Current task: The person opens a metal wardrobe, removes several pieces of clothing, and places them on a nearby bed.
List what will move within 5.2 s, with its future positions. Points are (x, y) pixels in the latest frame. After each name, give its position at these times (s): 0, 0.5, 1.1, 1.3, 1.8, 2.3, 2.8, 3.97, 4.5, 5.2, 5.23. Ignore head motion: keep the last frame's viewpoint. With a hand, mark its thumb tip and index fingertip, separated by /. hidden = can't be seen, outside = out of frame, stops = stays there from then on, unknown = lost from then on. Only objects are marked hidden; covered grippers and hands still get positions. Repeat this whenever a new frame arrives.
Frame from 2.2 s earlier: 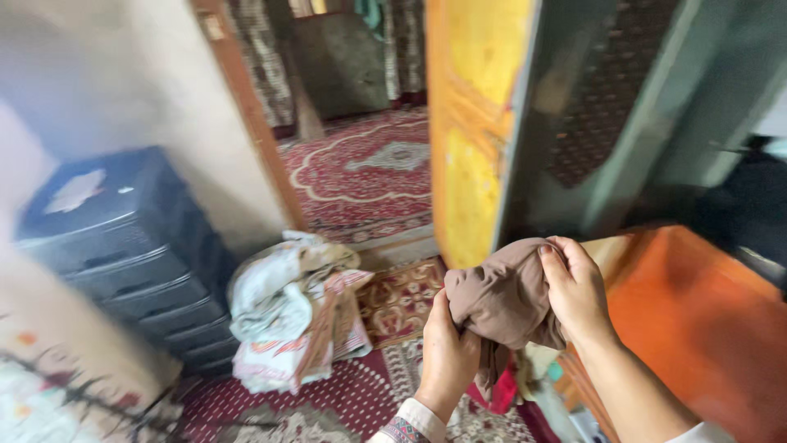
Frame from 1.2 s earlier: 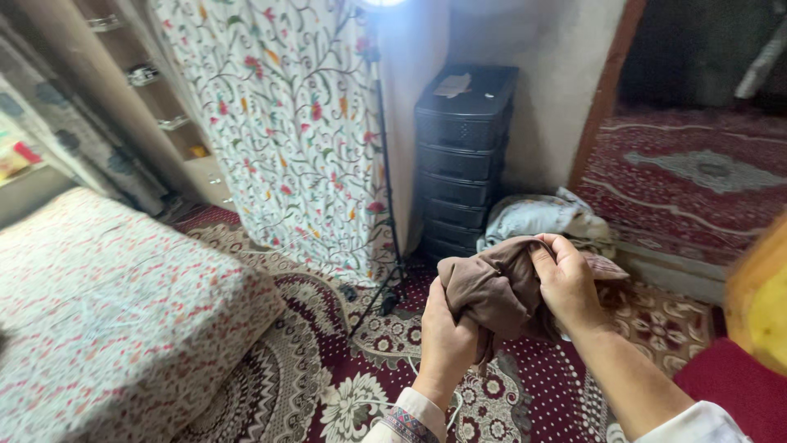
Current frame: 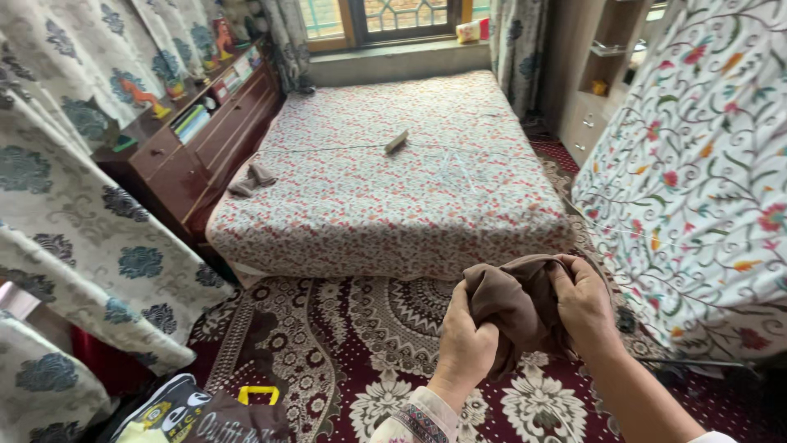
brown cloth: (515, 305) (383, 244) (312, 176) (283, 166) (225, 151) (230, 144) (249, 163) (251, 176) (251, 176) hidden hidden
left hand: (488, 319)/(484, 279) (360, 250)/(345, 229) (294, 172)/(279, 167) (258, 151)/(256, 154) (197, 135)/(211, 137) (200, 129)/(214, 134) (218, 151)/(227, 160) (238, 118)/(241, 110) (256, 106)/(262, 91) (284, 131)/(299, 113) (285, 132)/(301, 114)
right hand: (554, 264)/(547, 261) (401, 212)/(399, 210) (318, 148)/(317, 148) (288, 142)/(289, 140) (221, 150)/(233, 129) (230, 140)/(235, 136) (246, 152)/(252, 152) (264, 122)/(272, 113) (288, 124)/(299, 113) (302, 152)/(317, 143) (303, 154)/(317, 146)

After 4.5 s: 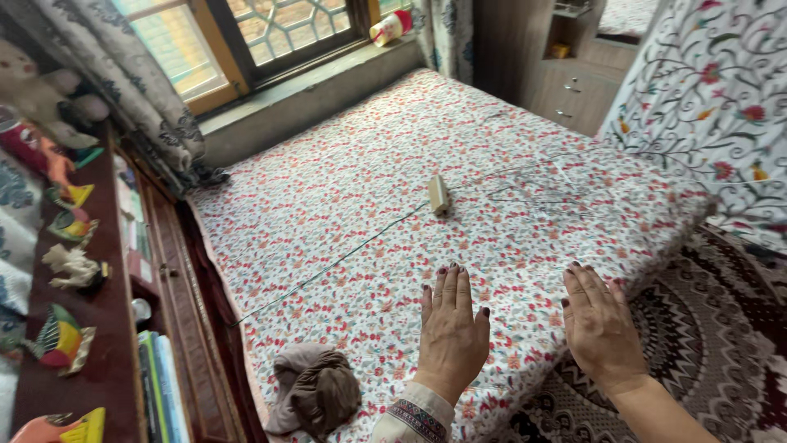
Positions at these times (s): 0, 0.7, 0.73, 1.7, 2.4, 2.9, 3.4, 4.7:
left hand: (485, 313)/(459, 271) outside outside outside unknown
right hand: (564, 307)/(568, 272) outside outside outside unknown

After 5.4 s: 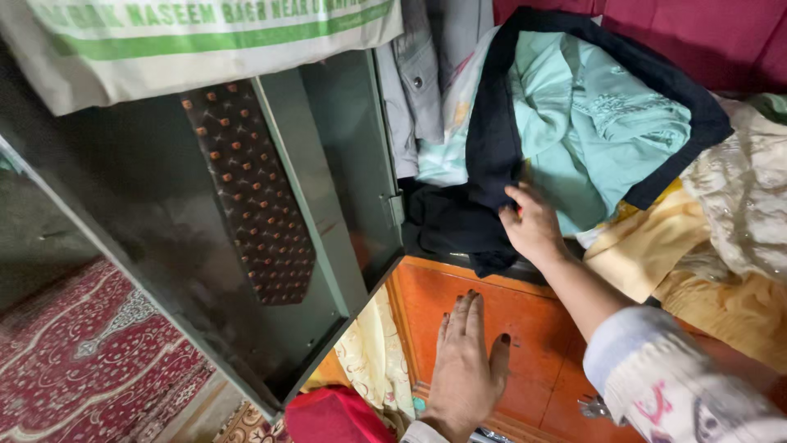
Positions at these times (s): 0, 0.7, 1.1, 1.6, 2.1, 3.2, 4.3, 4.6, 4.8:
white pastel-print scarf: (453, 129) (453, 129) (453, 129) (453, 129) (480, 132) (480, 199) (433, 292) (399, 352) (364, 412)
large black garment: (494, 135) (526, 187) (516, 193) (520, 192) (538, 163) (553, 122) (501, 193) stops
left hand: (503, 339)/(472, 294) (518, 296)/(483, 267) (509, 317)/(492, 273) (504, 289)/(480, 253) (507, 187)/(470, 149) (508, 226)/(510, 216) (433, 350)/(443, 324) (404, 405)/(407, 395) outside/(377, 432)
right hand: (504, 207)/(508, 187) (550, 317)/(536, 321) (521, 278)/(535, 247) (539, 194)/(544, 157) (535, 202)/(528, 166) (550, 199)/(542, 170) (455, 334)/(456, 283) (428, 387)/(416, 360) (404, 423)/(392, 403)

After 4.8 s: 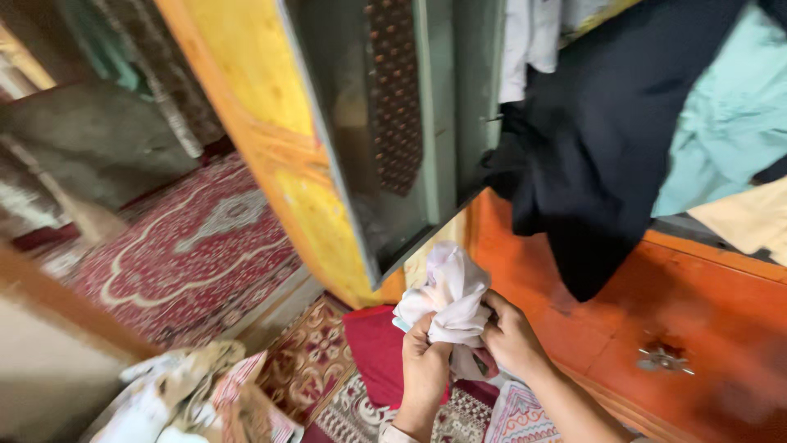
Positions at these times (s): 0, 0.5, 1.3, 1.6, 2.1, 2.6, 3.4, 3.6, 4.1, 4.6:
white pastel-print scarf: (448, 302) (374, 388) outside hidden hidden hidden hidden hidden hidden hidden
left hand: (453, 335)/(458, 318) (388, 426)/(376, 411) outside unknown
right hand: (479, 321)/(468, 304) (416, 387)/(398, 371) outside unknown

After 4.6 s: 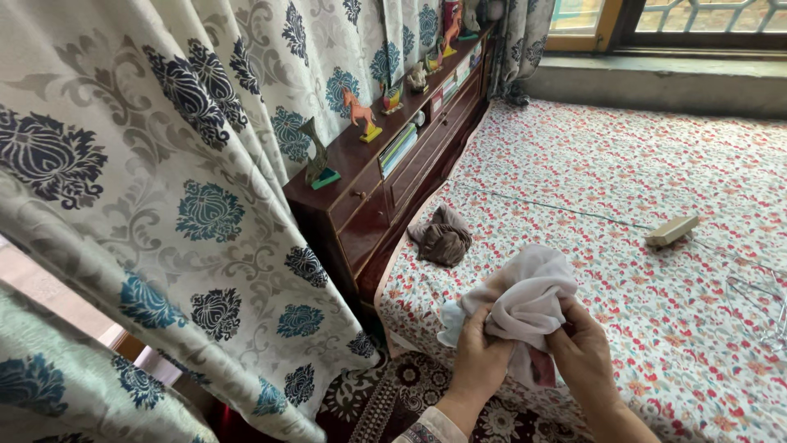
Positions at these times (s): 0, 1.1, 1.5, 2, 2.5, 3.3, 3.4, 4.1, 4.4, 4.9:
white pastel-print scarf: (519, 304) (444, 217) (424, 231) (422, 228) (422, 228) (422, 228) (422, 228) (422, 228) hidden hidden
left hand: (519, 331)/(510, 312) (424, 229)/(422, 218) (417, 248)/(408, 243) (433, 211)/(427, 206) (454, 166)/(452, 148) (509, 188)/(520, 157) (521, 198)/(534, 164) (636, 387)/(687, 350) outside outside
right hand: (544, 318)/(537, 300) (451, 234)/(450, 230) (440, 239)/(441, 236) (465, 210)/(464, 200) (500, 165)/(508, 151) (559, 221)/(591, 203) (572, 238)/(608, 221) outside outside outside

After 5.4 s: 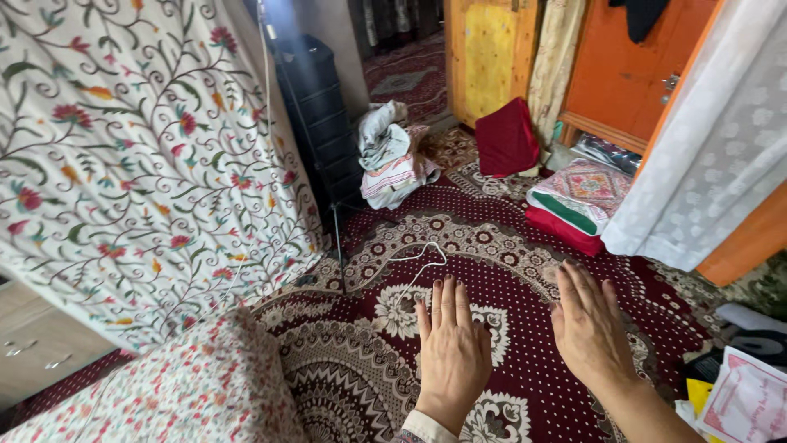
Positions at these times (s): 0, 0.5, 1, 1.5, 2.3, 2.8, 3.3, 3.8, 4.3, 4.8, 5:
large black garment: (642, 15) (642, 15) (642, 15) (642, 15) (642, 15) (642, 15) (642, 15) (642, 15) (642, 15) outside outside
left hand: (479, 320)/(455, 282) (533, 216)/(513, 187) (569, 161)/(553, 137) (588, 97)/(578, 77) (624, 39)/(612, 23) (606, 18)/(599, 4) outside outside outside (605, 0)/outside outside
right hand: (554, 305)/(567, 265) (598, 216)/(613, 186) (621, 158)/(635, 132) (631, 101)/(648, 77) (645, 42)/(649, 22) (615, 27)/(621, 3) outside outside outside outside outside

